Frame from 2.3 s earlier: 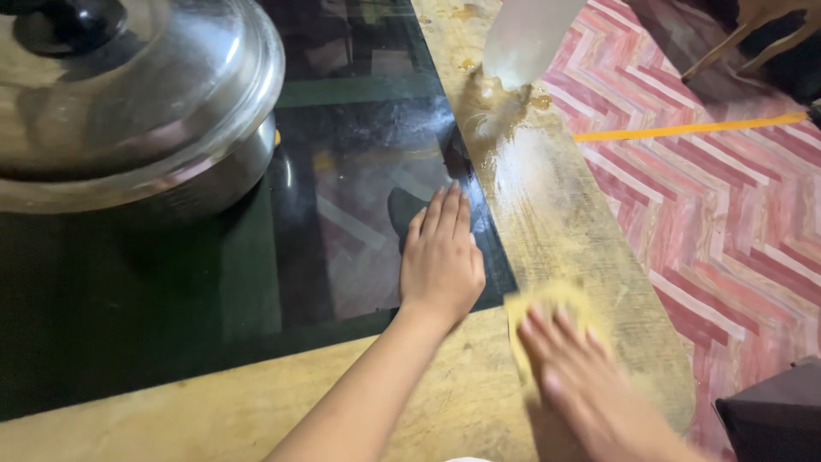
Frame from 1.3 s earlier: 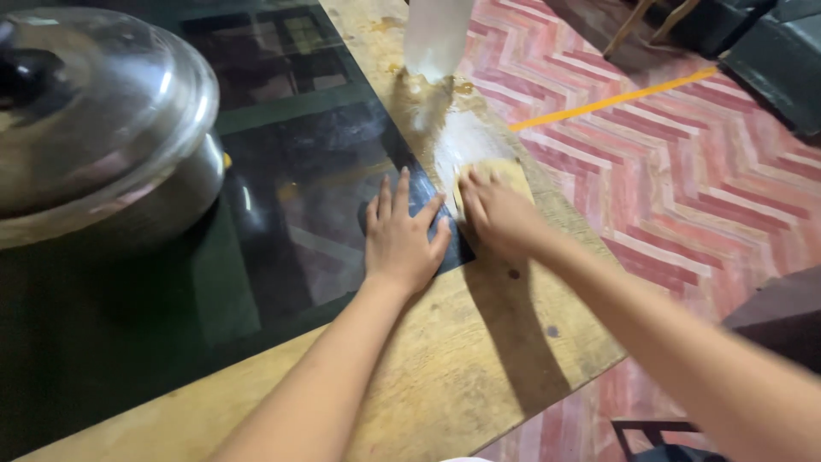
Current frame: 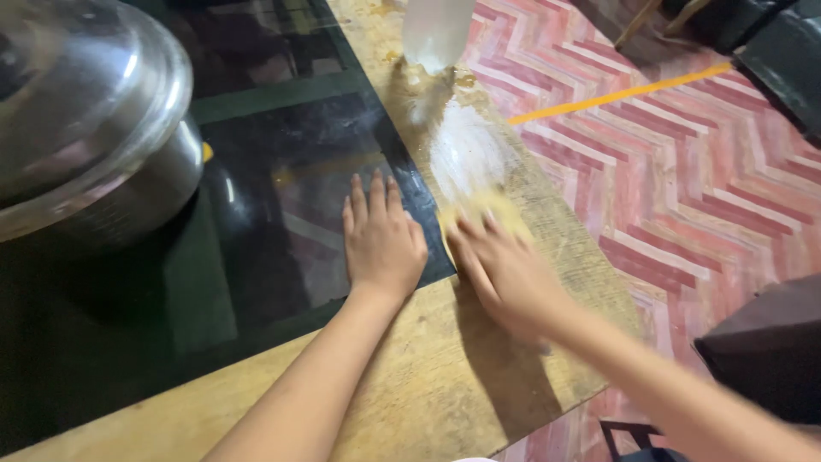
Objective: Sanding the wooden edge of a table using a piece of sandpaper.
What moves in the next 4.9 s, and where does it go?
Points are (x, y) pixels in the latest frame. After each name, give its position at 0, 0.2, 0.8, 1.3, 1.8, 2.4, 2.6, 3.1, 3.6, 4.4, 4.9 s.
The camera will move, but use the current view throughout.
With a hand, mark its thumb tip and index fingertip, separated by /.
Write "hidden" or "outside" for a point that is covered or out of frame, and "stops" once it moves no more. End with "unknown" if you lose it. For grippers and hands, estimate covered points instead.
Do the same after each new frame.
yellow piece of sandpaper: (485, 219) (457, 130) (542, 214) (501, 202) (424, 141) (424, 136) (517, 193) (491, 125) (460, 89) (487, 109) (489, 101)
left hand: (409, 220)/(388, 181) (429, 214)/(408, 178) (418, 245)/(367, 207) (417, 244)/(368, 204) (419, 240)/(370, 200) (421, 241)/(370, 198) (417, 240)/(369, 198) (419, 238)/(371, 197) (420, 238)/(372, 197) stops
right hand: (465, 255)/(453, 226) (433, 167)/(429, 147) (513, 270)/(507, 233) (497, 238)/(482, 203) (426, 166)/(414, 149) (424, 174)/(412, 152) (501, 208)/(490, 183) (499, 132)/(501, 120) (468, 97)/(466, 89) (472, 117)/(480, 131) (471, 106)/(478, 112)

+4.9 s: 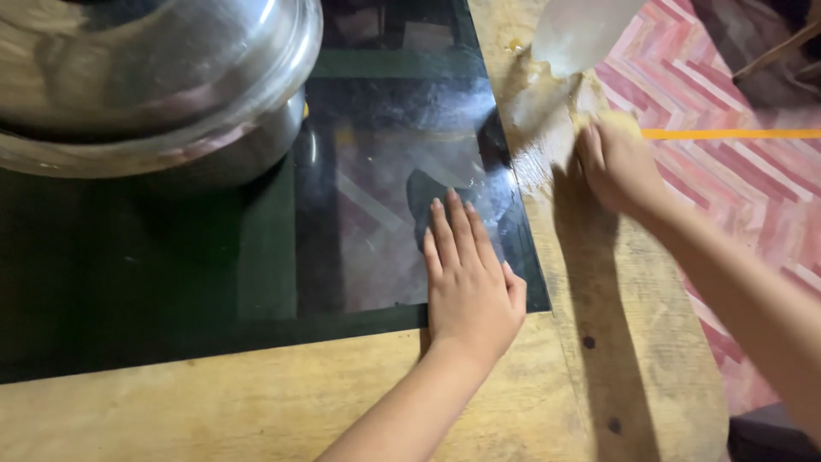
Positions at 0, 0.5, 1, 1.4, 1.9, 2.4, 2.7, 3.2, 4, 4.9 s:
yellow piece of sandpaper: (609, 126) (623, 137) (595, 92) (620, 132) (633, 200) (592, 150) (574, 234) (579, 188) (601, 149) (614, 240)
left hand: (504, 269)/(464, 209) (501, 268)/(458, 207) (501, 268)/(459, 209) (502, 269)/(459, 208) (502, 270)/(463, 208) (507, 269)/(464, 209) (503, 267)/(461, 207) (487, 207)/(461, 174) (489, 157)/(470, 123) (489, 161)/(476, 127)
right hand: (587, 127)/(589, 133) (596, 141)/(599, 146) (565, 106)/(563, 110) (607, 151)/(603, 137) (631, 214)/(630, 194) (569, 188)/(561, 161) (549, 295)/(540, 250) (541, 225)/(536, 193) (563, 179)/(560, 155) (578, 283)/(574, 245)

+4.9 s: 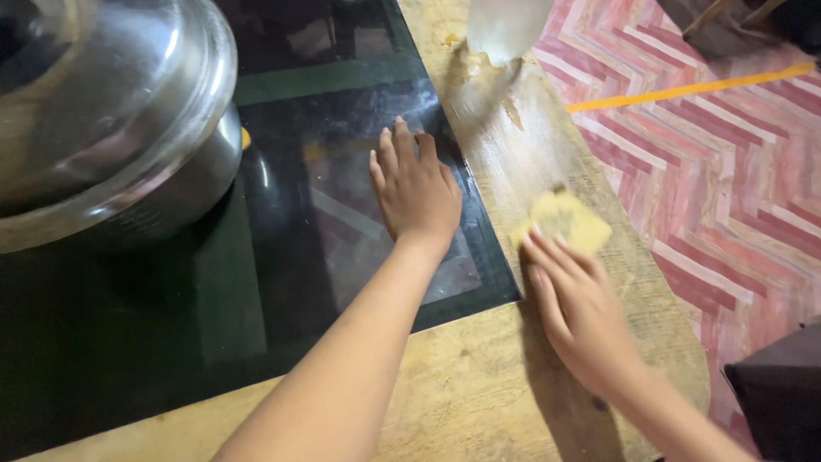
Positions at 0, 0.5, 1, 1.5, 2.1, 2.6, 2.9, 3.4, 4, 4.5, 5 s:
yellow piece of sandpaper: (562, 225) (553, 123) (536, 132) (528, 129) (608, 249) (605, 361) (597, 318) (545, 424) (558, 420) (346, 413) (540, 378)
left hand: (438, 164)/(420, 133) (438, 167)/(417, 133) (440, 168)/(417, 134) (440, 168)/(417, 133) (440, 165)/(417, 130) (445, 169)/(417, 129) (426, 195)/(418, 150) (394, 238)/(395, 195) stops
right hand: (534, 271)/(527, 235) (524, 162)/(532, 142) (551, 138)/(560, 111) (538, 152)/(544, 118) (601, 283)/(622, 244) (607, 405)/(618, 346) (584, 356)/(613, 311) (581, 440)/(609, 393) (619, 461)/(638, 443) outside/(349, 432) (475, 429)/(517, 373)

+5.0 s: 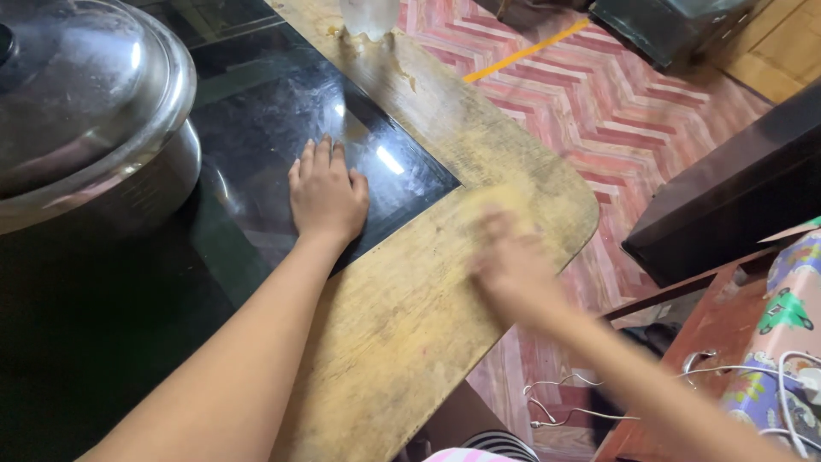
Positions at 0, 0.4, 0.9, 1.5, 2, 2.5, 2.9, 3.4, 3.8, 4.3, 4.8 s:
yellow piece of sandpaper: (498, 216) (557, 198) (553, 243) (561, 170) (551, 161) (563, 159) (577, 178) (594, 201) (523, 127) (587, 208) (513, 123)
right hand: (473, 268)/(482, 220) (546, 248)/(543, 210) (562, 243)/(582, 222) (575, 156)/(578, 153) (534, 167)/(559, 151) (539, 157)/(557, 153) (503, 115)/(522, 138) (555, 180)/(600, 193) (508, 123)/(525, 139) (544, 203)/(610, 205) (485, 119)/(515, 127)

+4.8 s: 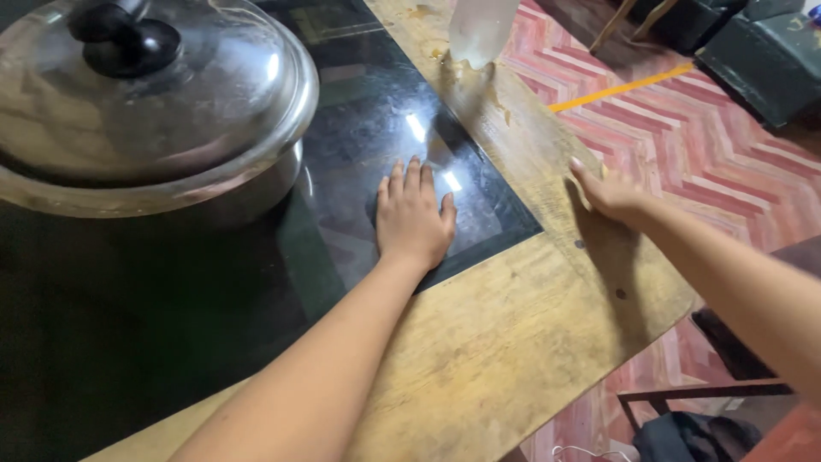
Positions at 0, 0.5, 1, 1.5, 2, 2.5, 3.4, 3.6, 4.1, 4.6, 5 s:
yellow piece of sandpaper: (604, 172) (681, 274) (662, 278) (640, 282) (638, 215) (647, 260) (669, 242) (613, 266) (662, 256) (658, 304) (658, 297)
left hand: (450, 196)/(425, 164) (449, 195)/(427, 165) (449, 196)/(424, 168) (447, 198)/(425, 168) (447, 196)/(425, 164) (440, 196)/(425, 165) (467, 272)/(439, 216) (476, 325)/(456, 265) (482, 374)/(475, 311) (372, 330)/(364, 324) (533, 349)/(544, 291)
right hand: (576, 163)/(604, 176) (634, 263)/(676, 264) (667, 213)/(645, 234) (598, 295)/(637, 265) (590, 217)/(624, 202) (640, 296)/(632, 260) (623, 252)/(646, 228) (563, 298)/(571, 269) (633, 279)/(646, 242) (619, 336)/(637, 298) (627, 290)/(670, 281)

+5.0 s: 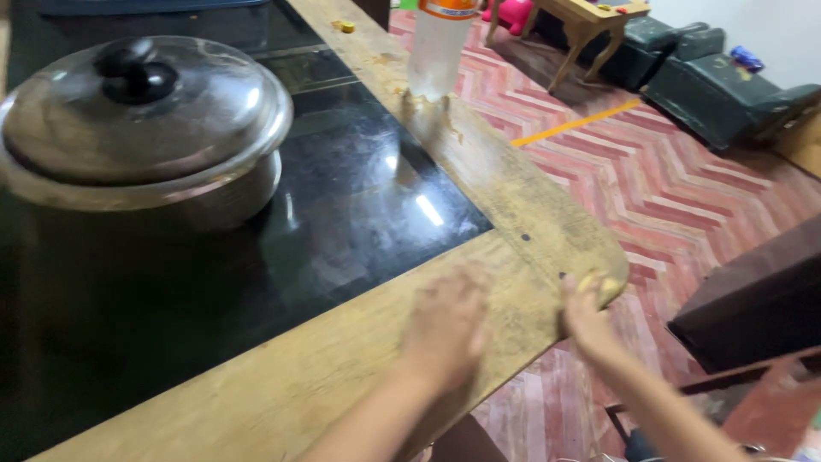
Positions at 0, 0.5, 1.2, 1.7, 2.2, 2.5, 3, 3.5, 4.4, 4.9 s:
yellow piece of sandpaper: (595, 284) (609, 269) (599, 240) (564, 204) (578, 292) (584, 271) (487, 289) (575, 231) (463, 297) outside
left hand: (477, 322)/(482, 272) (572, 338)/(566, 273) (564, 335)/(580, 278) (567, 328)/(579, 286) (557, 278)/(536, 248) (516, 329)/(506, 285) (405, 414)/(395, 352) outside outside outside
right hand: (567, 279)/(606, 270) (588, 265)/(609, 254) (583, 246)/(611, 228) (552, 198)/(566, 201) (555, 327)/(571, 283) (593, 306)/(581, 274) (502, 330)/(492, 286) (547, 250)/(568, 228) (447, 339)/(445, 305) outside

